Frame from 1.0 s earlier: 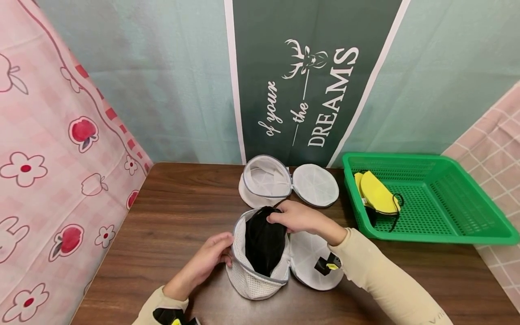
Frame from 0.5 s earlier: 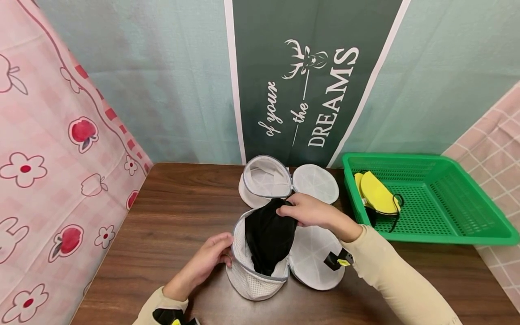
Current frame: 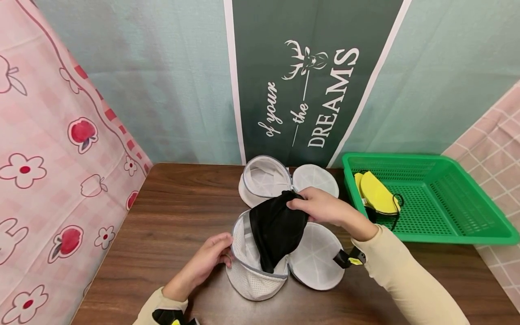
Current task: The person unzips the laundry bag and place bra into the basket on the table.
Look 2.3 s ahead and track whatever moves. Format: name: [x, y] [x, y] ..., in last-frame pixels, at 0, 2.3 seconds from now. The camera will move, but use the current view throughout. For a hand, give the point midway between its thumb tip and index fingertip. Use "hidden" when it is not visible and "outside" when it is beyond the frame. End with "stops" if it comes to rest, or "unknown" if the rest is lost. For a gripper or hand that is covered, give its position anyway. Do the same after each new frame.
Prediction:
black bra: [277, 229] [417, 169]
right hand: [303, 210] [459, 167]

